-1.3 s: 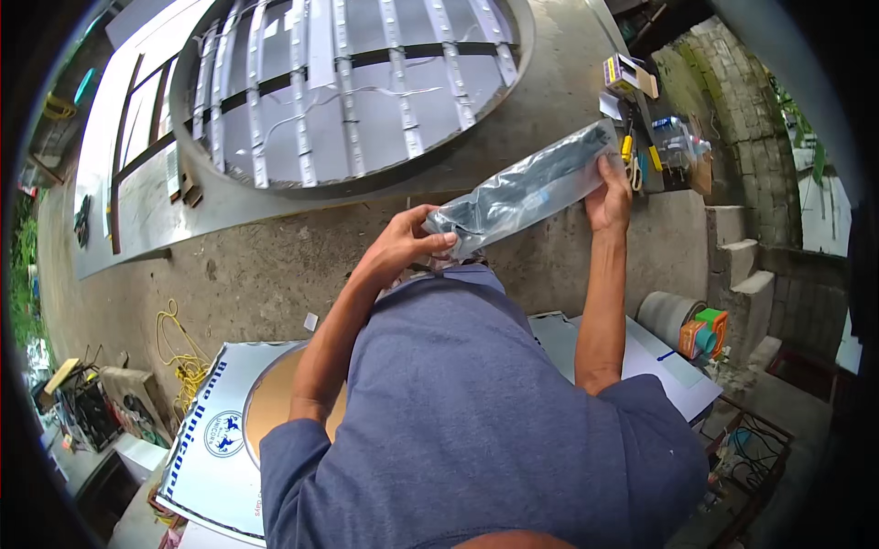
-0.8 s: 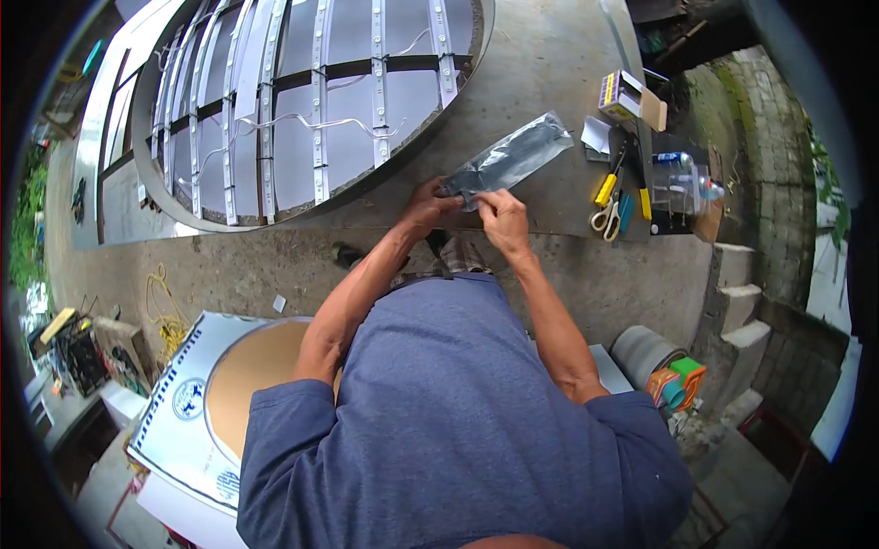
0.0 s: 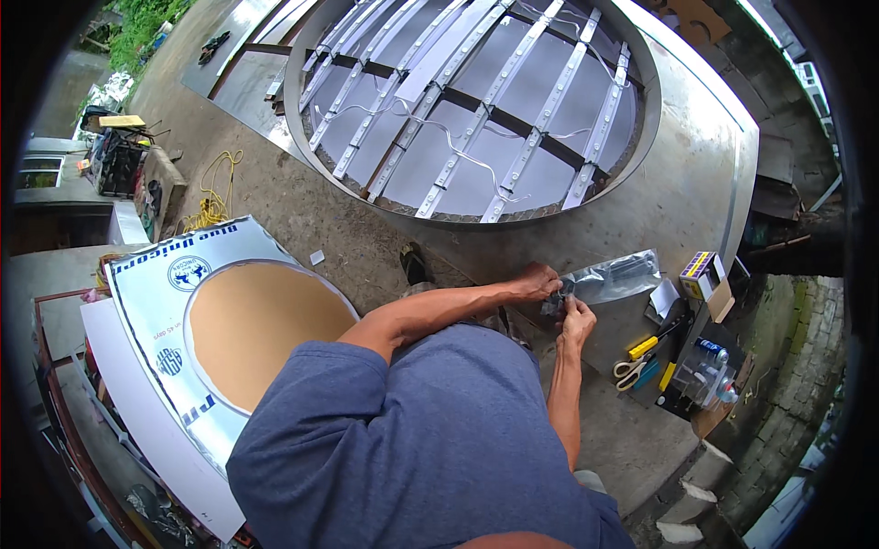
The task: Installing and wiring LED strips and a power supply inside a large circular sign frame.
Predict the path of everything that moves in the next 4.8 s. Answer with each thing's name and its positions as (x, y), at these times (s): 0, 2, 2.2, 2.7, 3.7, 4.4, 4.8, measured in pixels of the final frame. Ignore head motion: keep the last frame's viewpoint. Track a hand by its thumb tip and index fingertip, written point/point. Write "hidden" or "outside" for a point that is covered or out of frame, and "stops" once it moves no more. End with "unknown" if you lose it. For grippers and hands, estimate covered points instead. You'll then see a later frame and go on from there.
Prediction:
clear plastic bag of zip ties: (604, 281) (606, 267) (586, 254) stops
black zip tie: hidden (650, 232) (532, 194) (381, 135) (366, 109) (446, 37) (435, 23)
left hand: (563, 286)/(557, 290) (570, 280)/(572, 264) (518, 206)/(529, 194) (383, 124)/(407, 133) (364, 101)/(391, 107) (425, 123)/(429, 115) (426, 125)/(426, 113)
right hand: (570, 293)/(566, 296) (625, 296)/(624, 292) (541, 255)/(540, 252) (441, 204)/(440, 204) (426, 152)/(429, 146) (496, 7)/(498, 4) outside

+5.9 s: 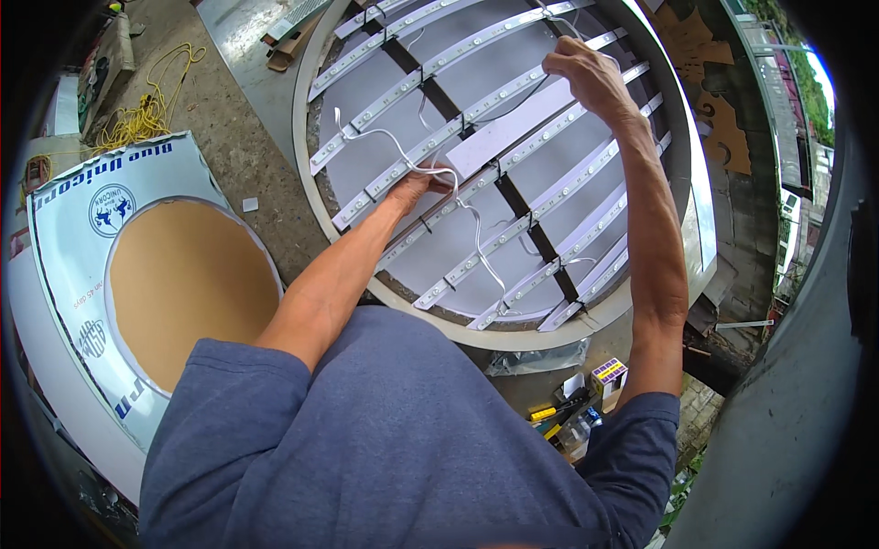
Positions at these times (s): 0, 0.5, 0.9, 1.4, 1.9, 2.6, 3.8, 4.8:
black zip tie: (505, 110) (501, 114) (496, 115) (478, 126) (484, 126) (487, 130) (487, 143) (494, 141)
left hand: (445, 171)/(447, 163) (451, 167)/(455, 164) (460, 168)/(464, 169) (448, 186)/(449, 191) (457, 167)/(457, 166) (465, 163)/(467, 162) unknown
right hand: (560, 63)/(550, 67) (559, 69)/(542, 68) (548, 69)/(532, 68) (515, 128)/(506, 126) (487, 177)/(484, 172) (482, 181)/(487, 179) (490, 180)/(498, 183) (511, 165)/(506, 155)

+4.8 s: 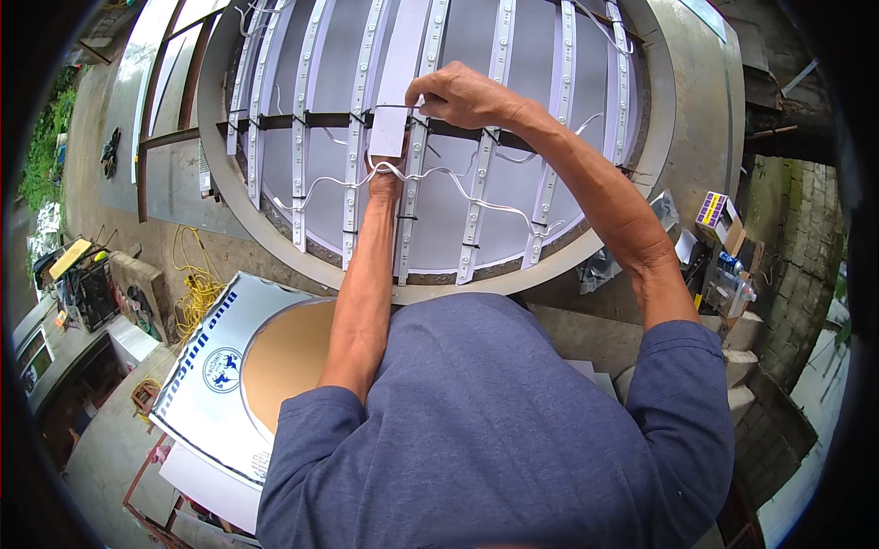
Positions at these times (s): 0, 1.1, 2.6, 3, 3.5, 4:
right hand: (426, 108)/(416, 104) (441, 135)/(441, 133) (442, 133)/(442, 125) (443, 136)/(443, 130) stops

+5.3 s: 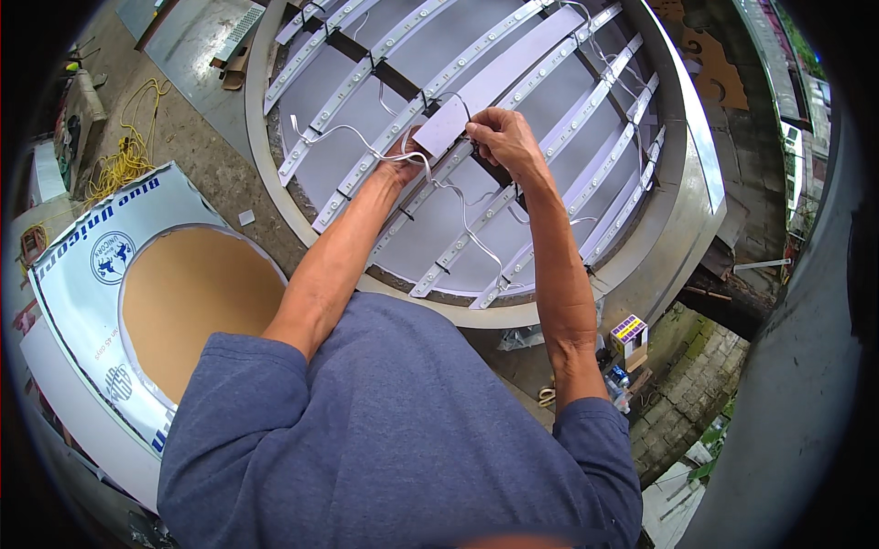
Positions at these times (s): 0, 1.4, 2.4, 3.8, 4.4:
right hand: (467, 127)/(468, 130) (467, 136)/(468, 135) (462, 142)/(457, 144) (475, 125)/(476, 127) (471, 118)/(472, 120)

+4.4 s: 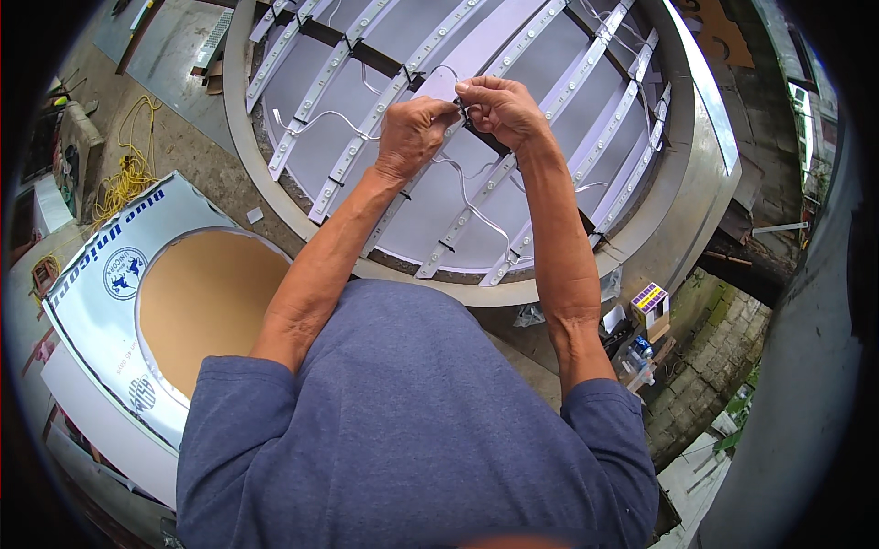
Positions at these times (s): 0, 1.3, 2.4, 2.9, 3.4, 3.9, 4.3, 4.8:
black zip tie: (446, 70) (440, 81) (443, 88) (440, 92) (440, 98) (442, 114) (448, 100) (452, 125)
left hand: (454, 117)/(457, 107) (458, 111)/(463, 100) (442, 119)/(432, 83) (443, 128)/(434, 94) (439, 122)/(437, 86) (438, 121)/(445, 78) stops
right hand: (458, 87)/(461, 90) (469, 88)/(462, 88) (496, 97)/(482, 95) (481, 108)/(464, 108) (481, 106)/(463, 107) (476, 125)/(461, 132) (479, 83)/(467, 94) (483, 132)/(472, 140)

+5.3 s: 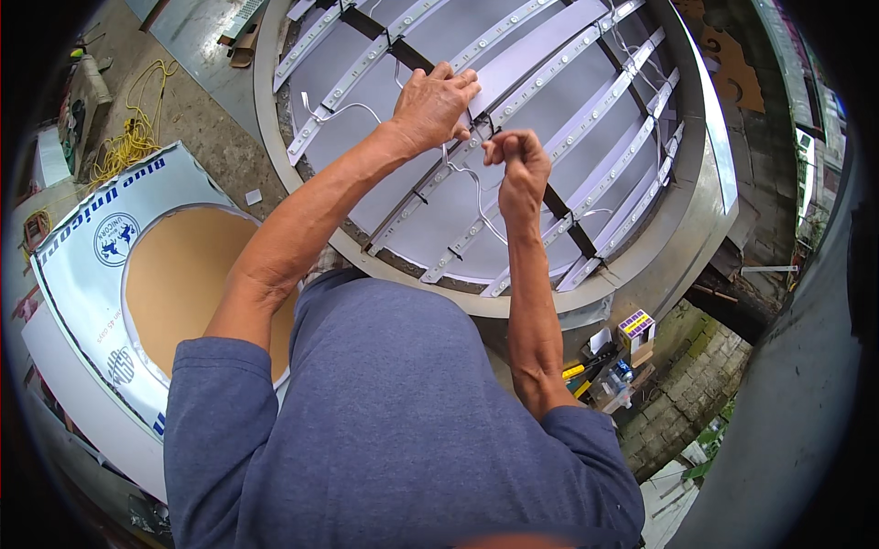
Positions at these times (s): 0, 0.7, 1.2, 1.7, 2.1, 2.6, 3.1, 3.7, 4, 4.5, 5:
black zip tie: (475, 132) (473, 119) (474, 122) (476, 133) (476, 124) (487, 75) (491, 84) (477, 125) stops
left hand: (460, 137)/(475, 92) (454, 104)/(467, 74) (457, 118)/(462, 97) (458, 134)/(465, 109) (459, 135)/(474, 99) (454, 138)/(471, 100) (456, 135)/(477, 96) (450, 122)/(477, 88) (454, 122)/(480, 89) (474, 81)/(475, 65) (462, 112)/(456, 84)
right hand: (504, 135)/(493, 142) (497, 136)/(486, 140) (502, 140)/(493, 130) (494, 142)/(479, 153) (493, 121)/(480, 136) (485, 77)/(472, 94) (494, 80)/(482, 98) (504, 130)/(490, 145) (503, 135)/(489, 146) (515, 184)/(518, 160) (531, 271)/(535, 255)

